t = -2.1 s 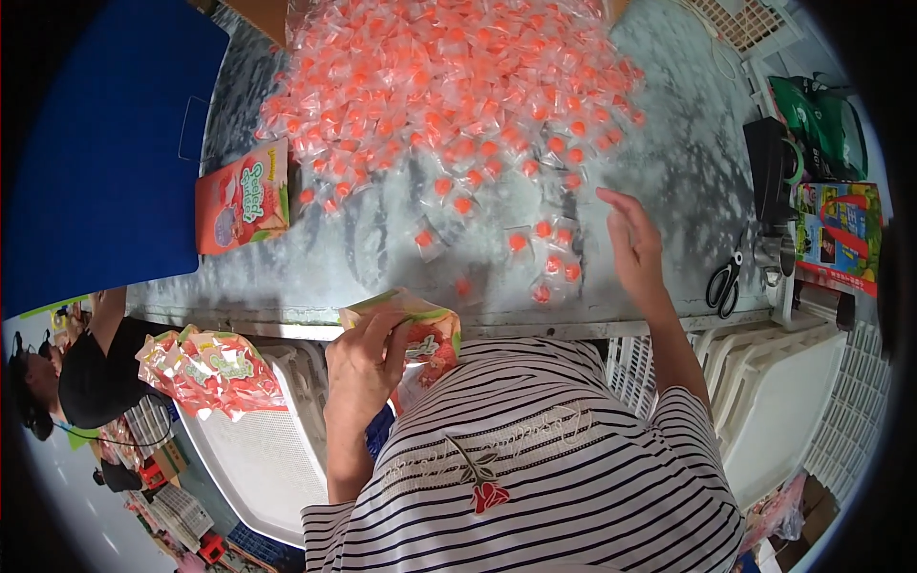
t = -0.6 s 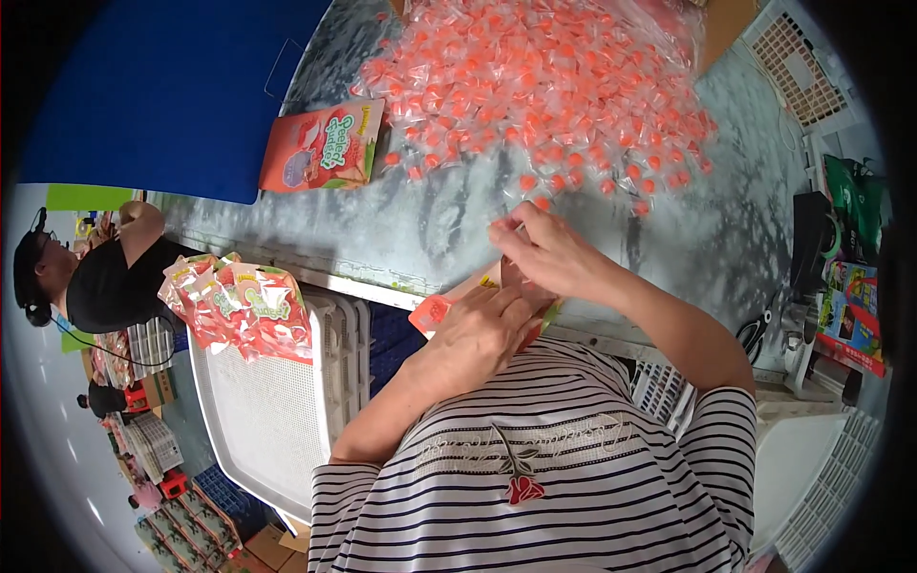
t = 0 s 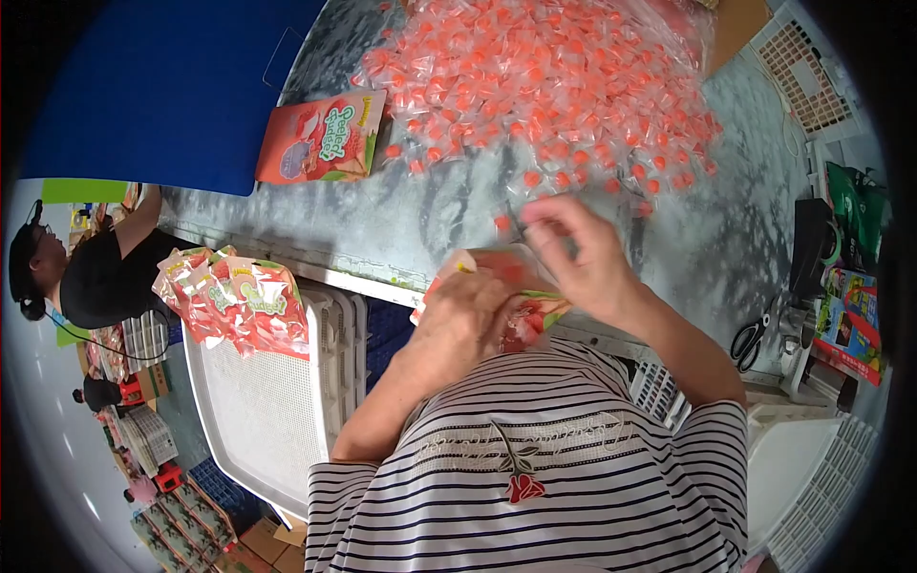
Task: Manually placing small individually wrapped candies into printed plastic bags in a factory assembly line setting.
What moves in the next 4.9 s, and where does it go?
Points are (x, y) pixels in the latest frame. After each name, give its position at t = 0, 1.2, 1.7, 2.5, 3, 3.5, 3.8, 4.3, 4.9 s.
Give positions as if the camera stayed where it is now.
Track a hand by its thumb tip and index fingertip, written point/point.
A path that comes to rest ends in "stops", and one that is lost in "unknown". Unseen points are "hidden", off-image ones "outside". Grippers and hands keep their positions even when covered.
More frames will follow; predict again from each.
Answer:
red printed candy pouch: (494, 298) (472, 301) (406, 308) (432, 304) (429, 304) (431, 304) (435, 307) (458, 299) (455, 285)
handful of wrapped red candies: hidden hidden hidden (528, 251) (528, 251) (528, 251) (510, 255) (573, 232) (497, 243)
left hand: (513, 305)/(510, 293) (491, 316)/(487, 307) (399, 299)/(393, 296) (426, 298)/(415, 295) (420, 297)/(408, 296) (422, 294)/(410, 295) (425, 296)/(412, 299) (455, 298)/(447, 289) (499, 311)/(497, 296)
right hand: (532, 240)/(529, 224) (506, 291)/(504, 280) (539, 196)/(532, 183) (578, 226)/(562, 201) (590, 203)/(582, 183) (550, 274)/(559, 209) (499, 305)/(481, 246) (553, 224)/(553, 216) (488, 218)/(480, 216)

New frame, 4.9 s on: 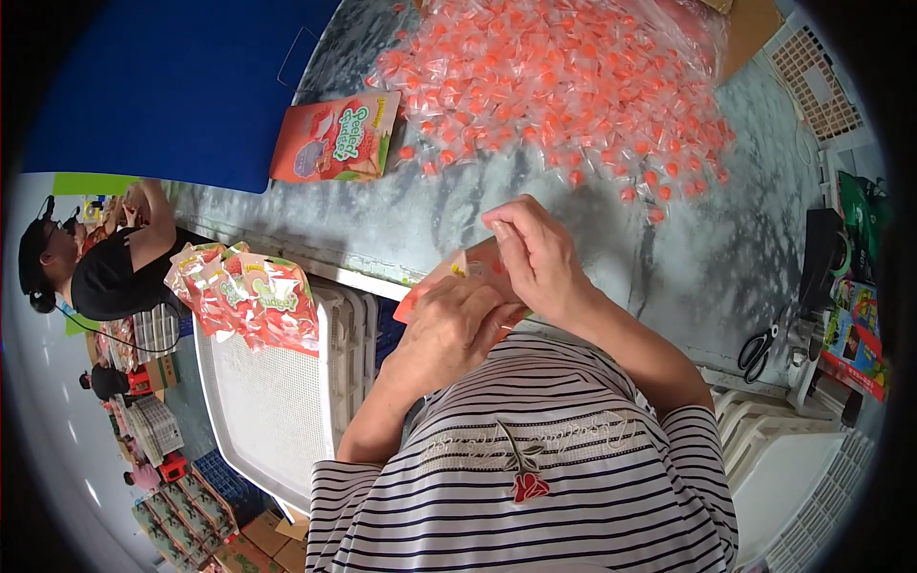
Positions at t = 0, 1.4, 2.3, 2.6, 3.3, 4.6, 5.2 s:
red printed candy pouch: (466, 286) (509, 271) (538, 265) (534, 263) (523, 264) (517, 267) (505, 263)
handful of wrapped red candies: hidden hidden (650, 180) (631, 196) (593, 239) (583, 250) (555, 203)
left hand: (508, 313)/(507, 299) (505, 283)/(499, 275) (528, 278)/(521, 276) (527, 277)/(520, 273) (516, 282)/(509, 274) (511, 284)/(505, 277) (532, 285)/(533, 270)
right hand: (501, 221)/(493, 219) (592, 183)/(583, 194) (630, 189)/(651, 167) (618, 210)/(635, 189) (593, 240)/(595, 208) (573, 256)/(578, 236) (553, 184)/(538, 185)

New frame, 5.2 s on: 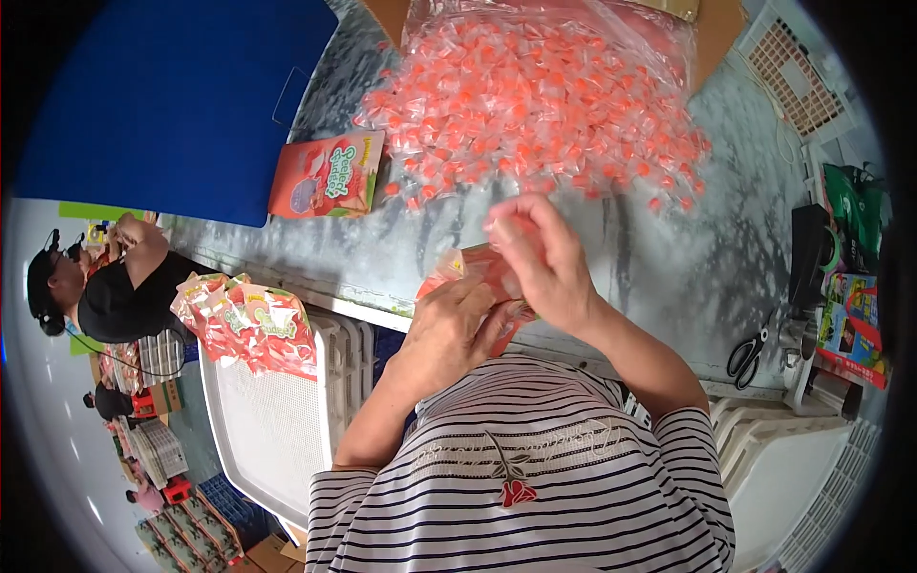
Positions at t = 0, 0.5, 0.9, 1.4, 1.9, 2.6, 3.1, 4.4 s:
red printed candy pouch: (476, 291) (459, 296) (450, 287) (449, 337) (478, 366) (426, 352) (448, 317) (408, 339)
left hand: (502, 310)/(502, 296) (518, 323)/(518, 311) (484, 314)/(486, 295) (467, 342)/(482, 284) (496, 340)/(506, 298) (438, 293)/(467, 274) (434, 283)/(445, 287) (398, 291)/(412, 302)
right hand: (509, 217)/(498, 218) (499, 243)/(490, 212) (514, 309)/(507, 293) (528, 350)/(512, 337) (534, 391)/(533, 354) (495, 302)/(473, 272) (516, 250)/(515, 252) (452, 273)/(446, 262)

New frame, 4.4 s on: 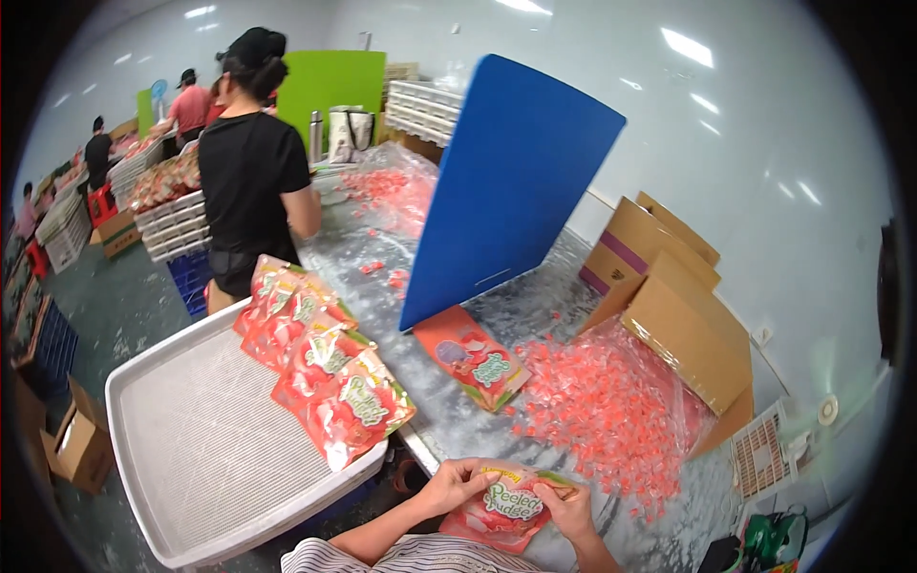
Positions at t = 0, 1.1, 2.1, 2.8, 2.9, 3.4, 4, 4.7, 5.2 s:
red printed candy pouch: (504, 506) (343, 434) stops
red printed candy pouch: (473, 358) (473, 358) (474, 365) (506, 437) (491, 475) (492, 521) (500, 537) (515, 504) (490, 514)
left hand: (495, 475)/(488, 487) (346, 452)/(320, 420) (352, 446)/(326, 419) (369, 446)/(349, 417) (444, 481)/(451, 450) (518, 531)/(547, 508) (499, 539)/(518, 526) (506, 548)/(516, 539) (500, 550)/(517, 539)
right hand: (532, 488)/(528, 480) (452, 411)/(460, 396) (495, 392)/(504, 395) (547, 433)/(542, 439) (532, 471)/(531, 478) (529, 519)/(525, 522) (521, 529)/(518, 531) (528, 508)/(533, 502) (504, 529)/(508, 530)

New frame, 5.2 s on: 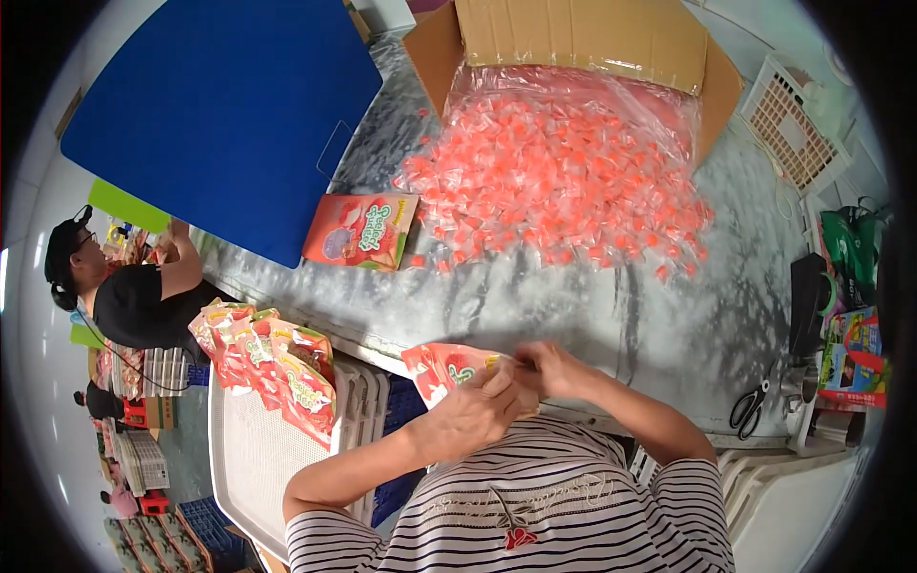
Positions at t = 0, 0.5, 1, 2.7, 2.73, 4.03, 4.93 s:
red printed candy pouch: (466, 378) (482, 380) (469, 381) (467, 373) (467, 372) (386, 372) (446, 363)
handful of wrapped red candies: hidden hidden (559, 314) (540, 338) (519, 342) hidden hidden
handful of wrapped red candies: hidden hidden hidden hidden hidden (513, 337) (550, 361)
left hand: (496, 416)/(509, 394) (488, 408)/(503, 381) (466, 392)/(471, 386) (482, 389)/(482, 377) (482, 390)/(483, 378) (370, 379)/(364, 378) (438, 375)/(433, 367)
right hand: (513, 374)/(520, 370) (530, 312)/(534, 284) (603, 271)/(602, 252) (539, 336)/(532, 337) (521, 344)/(514, 346) (551, 329)/(550, 305) (541, 393)/(533, 353)

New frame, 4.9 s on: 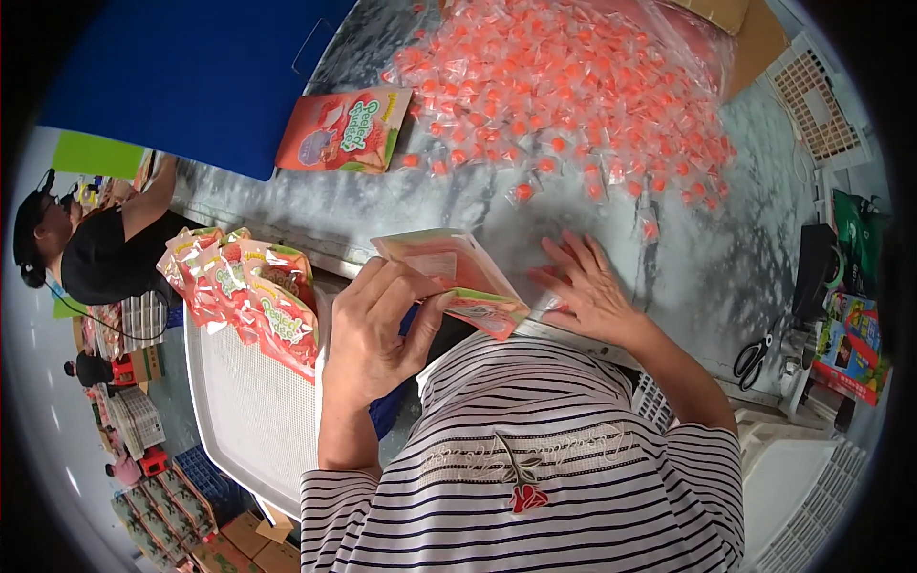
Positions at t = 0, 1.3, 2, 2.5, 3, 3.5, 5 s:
red printed candy pouch: (451, 284) (479, 269) (451, 276) (451, 280) (451, 277) (447, 282) (488, 283)
handful of wrapped red candies: hidden hidden (590, 222) (578, 219) (580, 243) (567, 256) (508, 213)
left hand: (441, 298)/(435, 289) (458, 282)/(455, 277) (421, 286)/(417, 284) (425, 288)/(419, 288) (426, 284)/(420, 284) (423, 291)/(418, 291) (500, 312)/(490, 305)
right hand: (545, 317)/(538, 272) (579, 201)/(579, 172) (652, 235)/(649, 215) (568, 228)/(564, 198) (586, 244)/(587, 217) (587, 250)/(581, 225) (482, 224)/(493, 207)

